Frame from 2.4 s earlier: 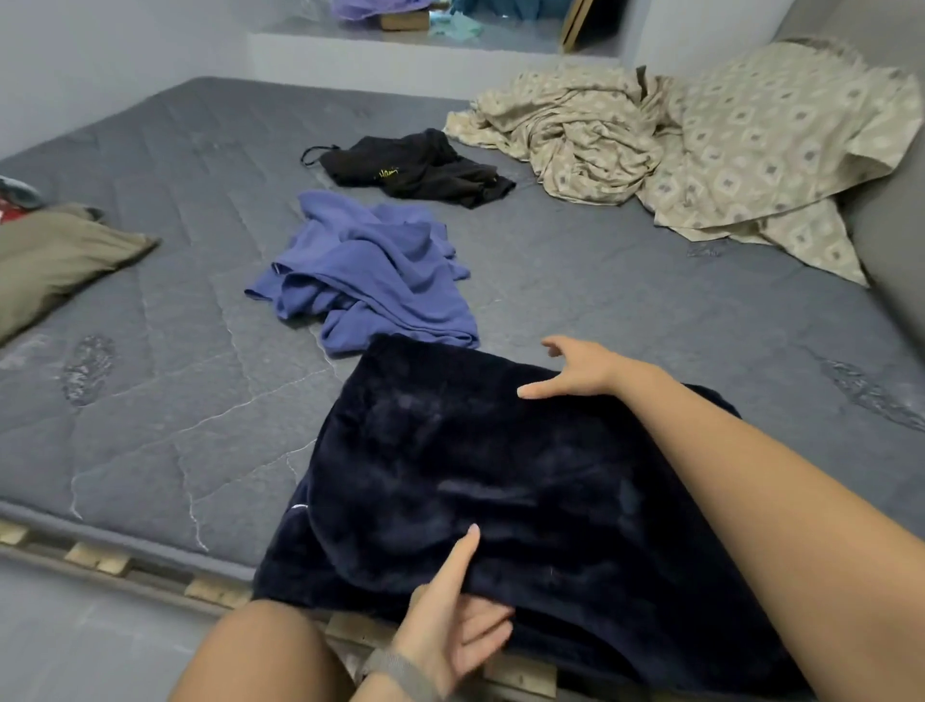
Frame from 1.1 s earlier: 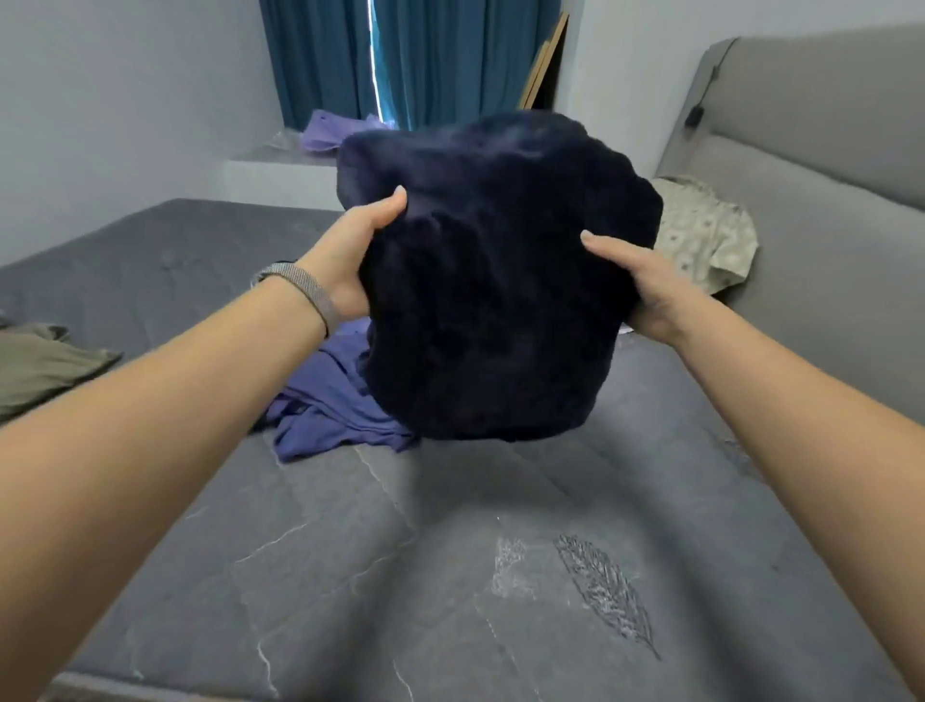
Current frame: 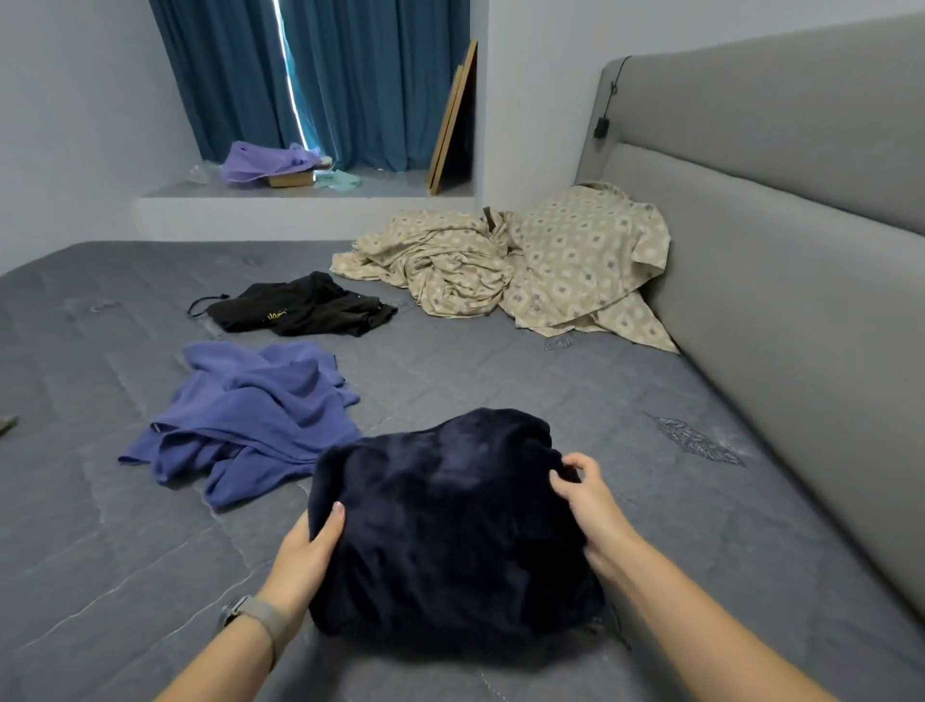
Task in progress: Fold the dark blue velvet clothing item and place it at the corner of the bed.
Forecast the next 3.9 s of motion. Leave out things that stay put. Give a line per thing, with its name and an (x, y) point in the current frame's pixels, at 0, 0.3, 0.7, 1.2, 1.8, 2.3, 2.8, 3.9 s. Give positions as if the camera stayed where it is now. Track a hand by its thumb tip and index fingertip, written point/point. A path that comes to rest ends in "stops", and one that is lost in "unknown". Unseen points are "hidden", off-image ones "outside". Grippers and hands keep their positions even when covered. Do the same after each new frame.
dark blue velvet garment: (451, 528) (439, 524) (463, 551) (468, 553) (475, 557) (472, 554) (313, 482) outside
left hand: (345, 500)/(354, 495) (306, 511)/(307, 506) (345, 523)/(305, 511) (463, 538)/(431, 485) (424, 494)/(340, 513) (405, 504)/(397, 520) (185, 448)/(212, 477) outside
right hand: (549, 468)/(549, 459) (546, 473)/(553, 480) (570, 513)/(567, 488) (477, 514)/(505, 467) (523, 492)/(538, 478) (537, 521)/(530, 532) (431, 438)/(424, 450) outside

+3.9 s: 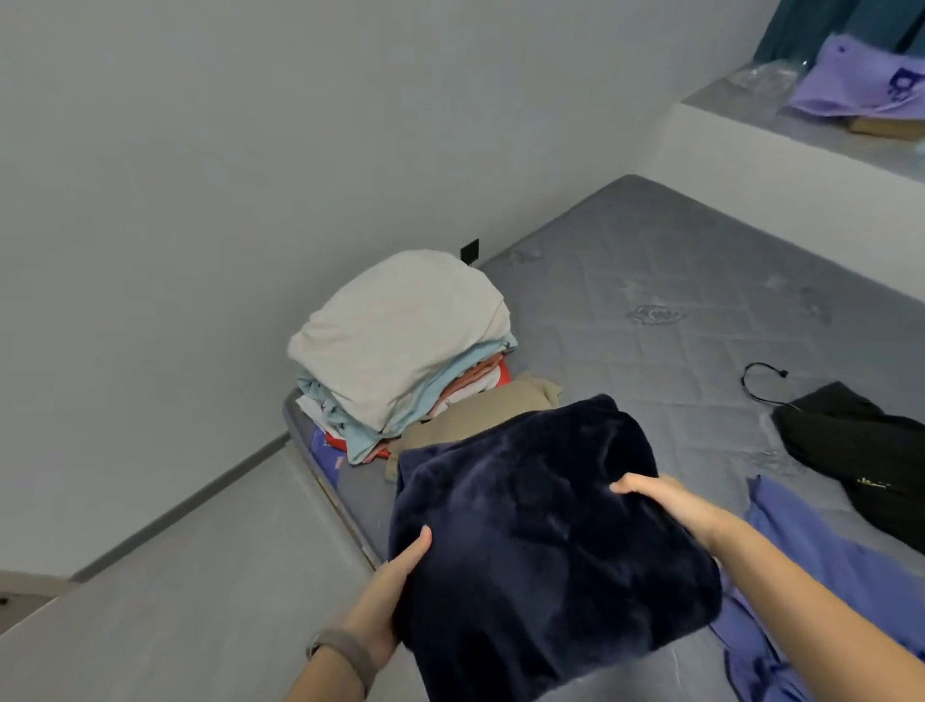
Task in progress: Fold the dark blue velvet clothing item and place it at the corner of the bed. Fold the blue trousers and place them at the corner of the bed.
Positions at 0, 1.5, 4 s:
dark blue velvet garment: (542, 543) (488, 468) (468, 434)
blue trousers: (795, 630) (795, 630) outside
left hand: (439, 526)/(456, 538) (468, 489)/(442, 422) outside
right hand: (608, 493)/(608, 492) (469, 417)/(486, 388) unknown

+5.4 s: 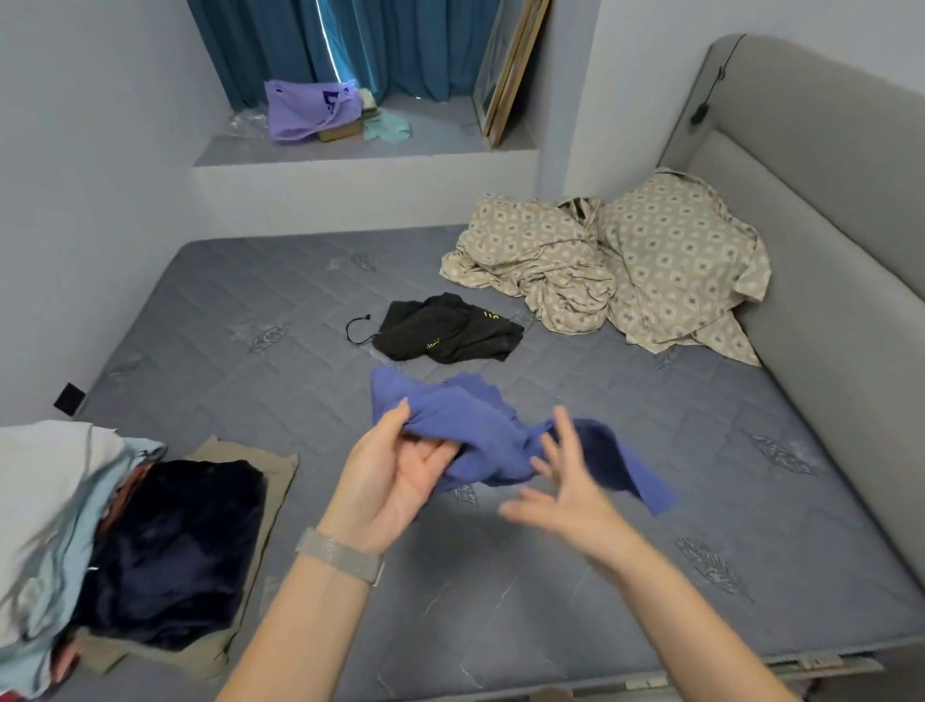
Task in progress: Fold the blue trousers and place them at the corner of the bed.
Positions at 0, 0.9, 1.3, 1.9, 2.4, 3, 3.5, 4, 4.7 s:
blue trousers: (499, 434) (672, 438) (743, 422) (667, 502) (679, 563) (682, 618) outside outside (802, 609)
left hand: (412, 402)/(447, 392) (510, 356)/(521, 379) (631, 450)/(612, 398) (588, 522)/(563, 533) (530, 573)/(517, 559) (567, 690)/(559, 689) outside (717, 651)/(722, 663) (527, 533)/(590, 544)
right hand: (495, 513)/(550, 405) (670, 401)/(654, 362) (757, 360)/(751, 385) (693, 449)/(687, 457) (720, 496)/(726, 510) (745, 644)/(756, 653) outside/(682, 651) (843, 631)/(873, 661) outside

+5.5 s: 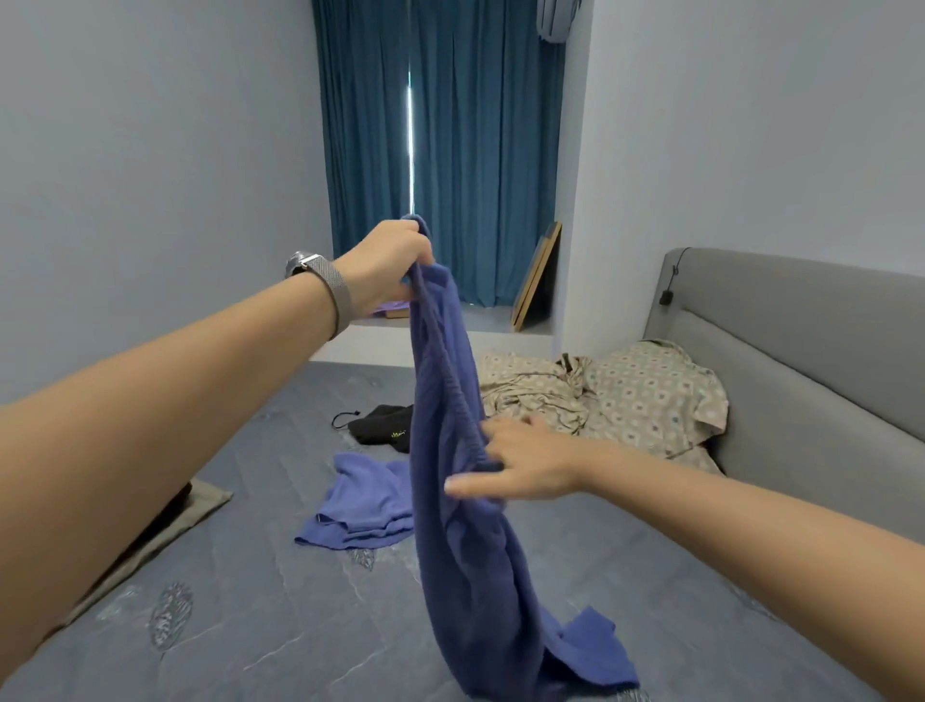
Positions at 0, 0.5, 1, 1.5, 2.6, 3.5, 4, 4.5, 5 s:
blue trousers: (470, 507) (499, 442) (533, 475) (540, 522) (528, 548) (428, 482) (489, 630) (489, 629) (505, 627)
left hand: (430, 261)/(436, 264) (390, 291)/(345, 306) (428, 336)/(410, 345) (461, 368)/(466, 346) (540, 394)/(535, 397) (429, 466)/(394, 466) (449, 637)/(436, 607) (389, 638)/(407, 614) (375, 673)/(364, 624)
right hand: (449, 484)/(492, 491) (602, 265)/(659, 272) (635, 315)/(635, 334) (669, 368)/(662, 363) (541, 424)/(549, 430) (587, 403)/(587, 415) (688, 679)/(710, 678) (644, 664)/(667, 611) (473, 647)/(480, 617)

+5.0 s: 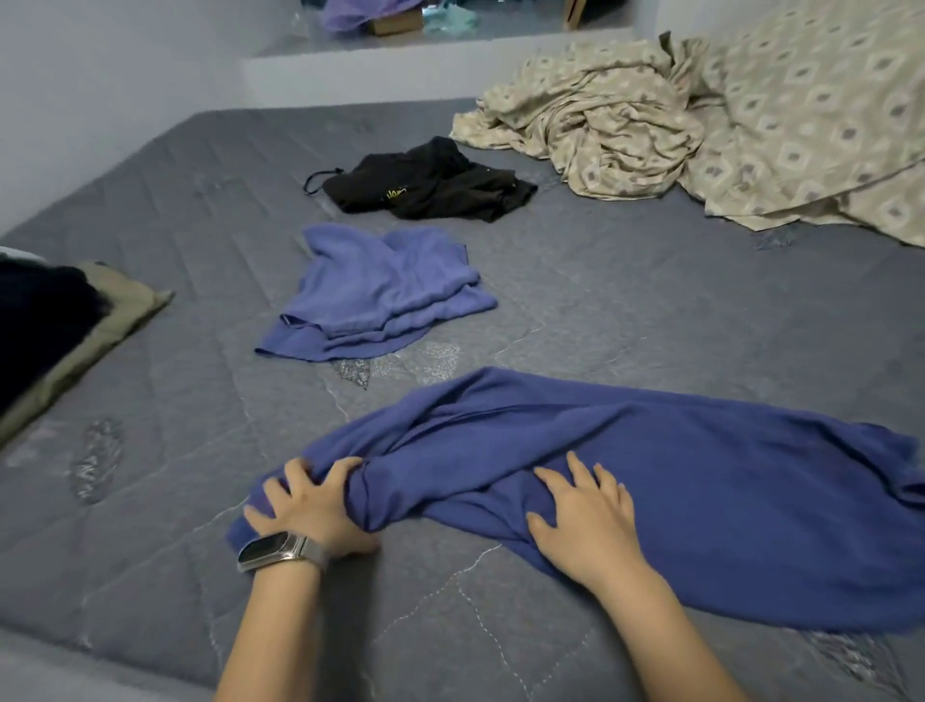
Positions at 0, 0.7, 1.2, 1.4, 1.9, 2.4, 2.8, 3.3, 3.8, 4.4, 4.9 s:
blue trousers: (578, 470) (549, 460) (558, 449) (573, 450) (573, 458) (575, 462) (576, 464) (574, 460) (572, 470) stops
left hand: (379, 534)/(359, 467) (265, 354)/(228, 343) (291, 414)/(302, 409) (316, 321)/(310, 316) (309, 382)/(283, 401) (273, 369)/(260, 367) (486, 388)/(480, 383) (470, 334)/(465, 341) (522, 501)/(484, 431) (346, 411)/(348, 408) (394, 423)/(387, 392)
right hand: (527, 503)/(536, 454) (532, 525)/(515, 446) (496, 524)/(502, 453) (523, 520)/(499, 458) (525, 480)/(524, 457) (540, 500)/(532, 455) (551, 485)/(540, 455) (578, 478)/(569, 454) (571, 503)/(603, 437) (832, 450)/(839, 424) (852, 563)/(899, 583)

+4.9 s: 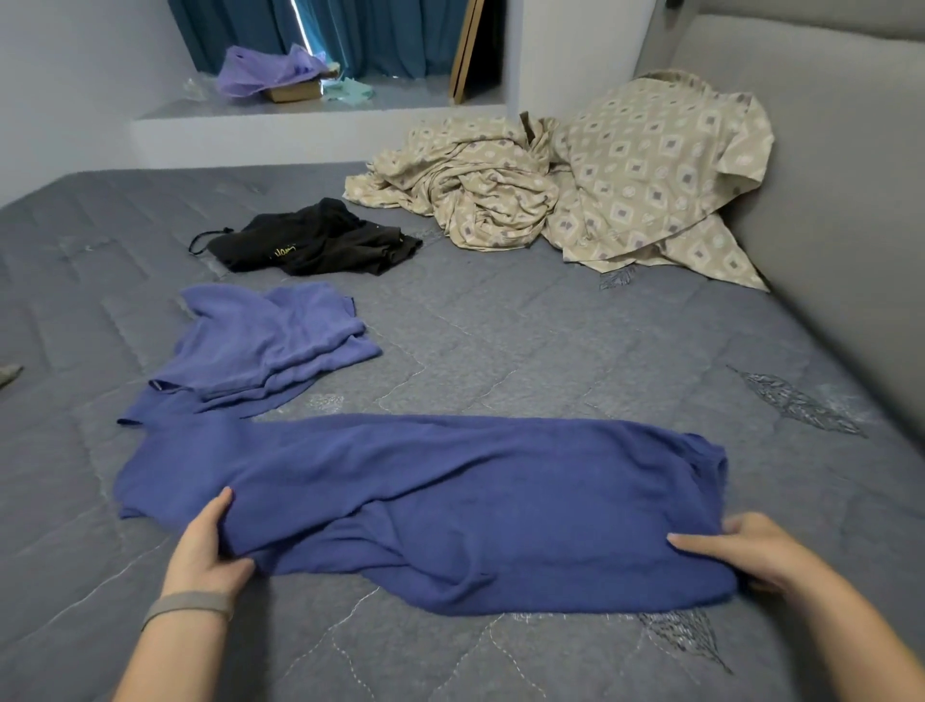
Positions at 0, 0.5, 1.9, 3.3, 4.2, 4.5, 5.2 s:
blue trousers: (434, 504) (466, 516) (374, 509) (440, 518) outside outside outside
left hand: (266, 481)/(256, 450) (223, 514)/(237, 499) (211, 485)/(187, 463) (352, 500)/(322, 492) outside outside outside
right hand: (670, 547)/(703, 558) (787, 511)/(731, 464) (360, 568)/(380, 515) (500, 493)/(543, 468) outside outside outside

